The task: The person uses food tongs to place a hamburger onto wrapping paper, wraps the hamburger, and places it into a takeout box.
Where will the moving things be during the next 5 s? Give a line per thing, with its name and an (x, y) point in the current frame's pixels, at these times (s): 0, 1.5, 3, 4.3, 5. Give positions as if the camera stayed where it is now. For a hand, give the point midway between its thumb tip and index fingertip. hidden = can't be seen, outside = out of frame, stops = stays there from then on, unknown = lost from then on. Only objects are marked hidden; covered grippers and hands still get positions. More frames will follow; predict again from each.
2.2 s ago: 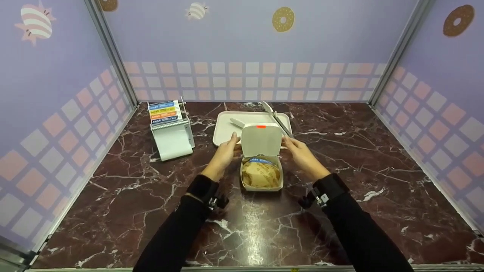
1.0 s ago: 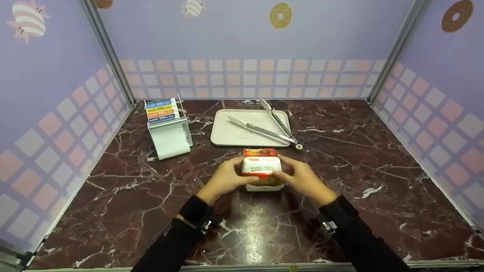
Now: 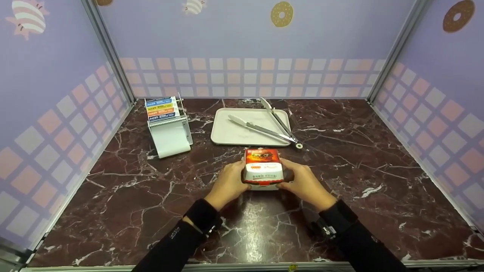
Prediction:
red and white burger takeout box: (263, 168) (262, 169) (261, 164) (258, 159) (259, 158)
left hand: (247, 173) (249, 176) (248, 162) (244, 155) (243, 150)
right hand: (276, 169) (271, 170) (270, 164) (267, 156) (270, 148)

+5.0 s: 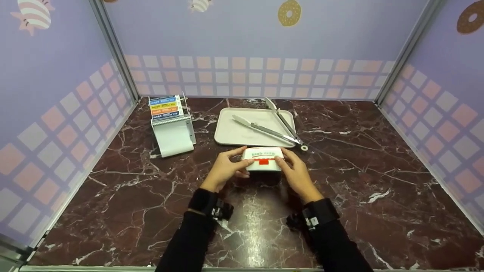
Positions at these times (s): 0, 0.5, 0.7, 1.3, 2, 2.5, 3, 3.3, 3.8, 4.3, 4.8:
right hand: (275, 149) (270, 150) (268, 151) (270, 149) (270, 149) (270, 149) (270, 148) (266, 153) (268, 150) (268, 151) (269, 154)

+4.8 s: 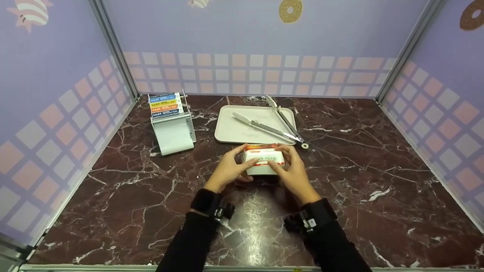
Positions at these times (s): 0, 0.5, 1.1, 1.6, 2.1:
left hand: (250, 149) (248, 149) (249, 150) (247, 157) (248, 158)
right hand: (270, 152) (269, 152) (269, 159) (270, 162) (271, 158)

